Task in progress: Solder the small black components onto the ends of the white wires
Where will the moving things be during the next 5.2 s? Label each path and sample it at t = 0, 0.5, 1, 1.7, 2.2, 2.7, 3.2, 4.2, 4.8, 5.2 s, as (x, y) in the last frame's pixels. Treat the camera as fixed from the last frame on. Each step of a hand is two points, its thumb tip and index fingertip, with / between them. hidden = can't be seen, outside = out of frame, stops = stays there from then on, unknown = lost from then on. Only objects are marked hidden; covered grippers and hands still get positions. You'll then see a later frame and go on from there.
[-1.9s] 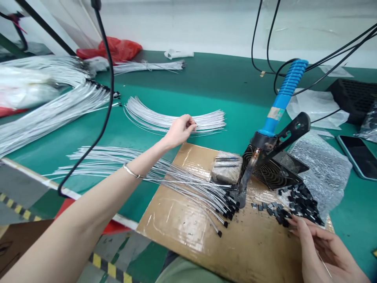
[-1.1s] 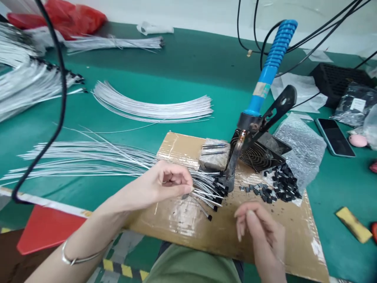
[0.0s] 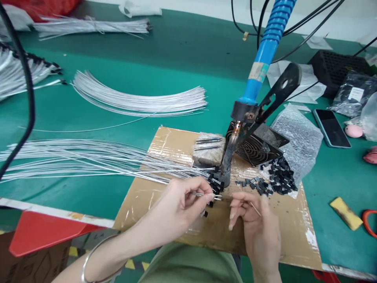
thin silver solder wire: (257, 211) (248, 223) (249, 220) (250, 222) (250, 223) (247, 223) (252, 218) (253, 223) (266, 236) (268, 234)
pair of white wires: (133, 171) (133, 171) (132, 173) (125, 181) stops
left hand: (214, 195)/(207, 205) (218, 195)/(210, 206) (217, 198)/(209, 209) (220, 197)/(213, 207) (215, 193)/(211, 202) (214, 194)/(213, 205) (212, 195)/(213, 209) (211, 193)/(213, 206) (213, 193)/(215, 197) (212, 193)/(213, 200)
right hand: (261, 196)/(232, 195) (222, 198)/(216, 200) (222, 200)/(216, 204) (224, 198)/(217, 200) (228, 196)/(218, 193) (221, 197)/(216, 198) (222, 200)/(218, 207) (226, 197)/(219, 200) (240, 186)/(237, 182) (241, 189)/(242, 192)

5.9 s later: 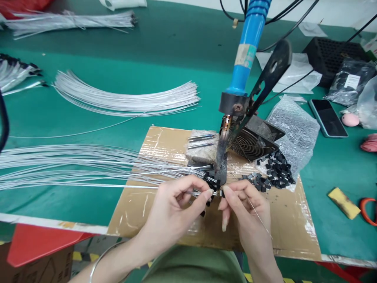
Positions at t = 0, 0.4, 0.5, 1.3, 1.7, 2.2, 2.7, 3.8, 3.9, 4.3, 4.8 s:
thin silver solder wire: (259, 217) (253, 218) (253, 217) (247, 218) (245, 219) (245, 217) (246, 217) (246, 217) (246, 217) (242, 218) (242, 219)
pair of white wires: (113, 186) (113, 184) (114, 184) (115, 179) (114, 173) (113, 171) (113, 170) (111, 170) stops
small black component: (221, 193) (217, 193) (217, 193) (218, 185) (217, 182) (218, 176) stops
left hand: (209, 190)/(211, 198) (212, 191)/(211, 201) (212, 191)/(211, 201) (209, 185)/(209, 192) (209, 180)/(208, 188) (209, 175)/(209, 181) (209, 172)/(209, 179) stops

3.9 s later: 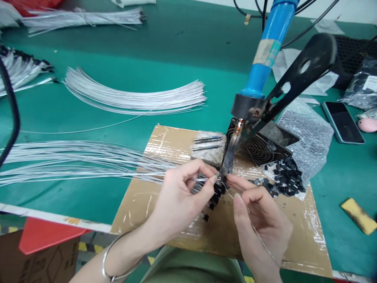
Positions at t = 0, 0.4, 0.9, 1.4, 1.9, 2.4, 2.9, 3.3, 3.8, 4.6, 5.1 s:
pair of white wires: (116, 172) (115, 172) (114, 173) (112, 173) (111, 173) (111, 172) (112, 173) (110, 173) (110, 173) stops
right hand: (235, 195)/(235, 209) (233, 197)/(232, 209) (232, 197)/(232, 209) (232, 196)/(232, 209) (230, 196)/(231, 207) (232, 198)/(232, 210) (230, 196)/(230, 206) (229, 196)/(229, 205) stops

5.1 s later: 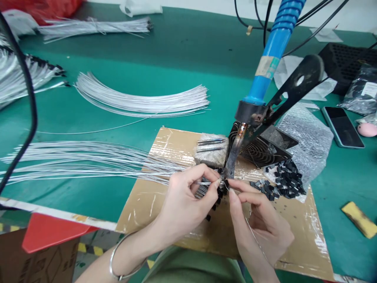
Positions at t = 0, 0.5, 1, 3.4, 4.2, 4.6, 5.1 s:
thin silver solder wire: (250, 228) (249, 233) (249, 227) hidden hidden hidden (301, 228)
left hand: (216, 181)/(219, 189) (212, 184)/(213, 192) (215, 181)/(217, 189) (151, 119)/(145, 115) (167, 109)/(165, 113) (182, 117)/(182, 109) (174, 104)/(172, 106)
right hand: (230, 197)/(231, 202) (229, 198)/(229, 207) (230, 194)/(230, 200) (281, 191)/(285, 197) (280, 192)/(283, 198) stops

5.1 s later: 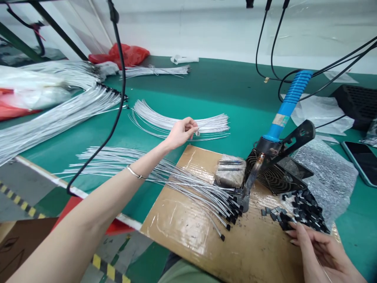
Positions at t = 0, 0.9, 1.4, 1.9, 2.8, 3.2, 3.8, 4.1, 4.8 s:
thin silver solder wire: (325, 271) hidden hidden hidden (261, 261) (265, 264) (269, 259) (267, 258) (272, 258)
pair of white wires: hidden (169, 131) (167, 133) (157, 159) (165, 176) (164, 182) (170, 185) stops
left hand: (201, 127)/(199, 129) (202, 128)/(201, 126) (207, 130)/(200, 135) (196, 185)/(193, 189) (220, 226)/(221, 229) (233, 224)/(230, 238) (236, 222)/(229, 232) (236, 220)/(229, 233) (236, 222)/(230, 235)
right hand: (296, 223)/(299, 230) (321, 230)/(309, 235) (317, 230)/(309, 234) (314, 241)/(291, 242) (236, 227)/(233, 245) (241, 227)/(237, 243) (247, 222)/(237, 223) (241, 224)/(234, 224) (243, 226)/(236, 231)

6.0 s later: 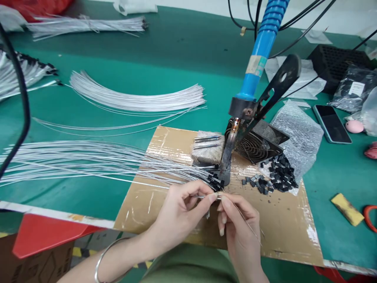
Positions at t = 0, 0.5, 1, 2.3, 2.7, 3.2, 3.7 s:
thin silver solder wire: (247, 223) (256, 221) (250, 224) (255, 216) (254, 218) (257, 225) (268, 237)
right hand: (224, 199)/(217, 199) (238, 197)/(222, 194) (223, 199)/(218, 199) (225, 198)/(222, 206) (225, 198)/(219, 202) (231, 192)/(227, 189) (247, 182)/(245, 184)

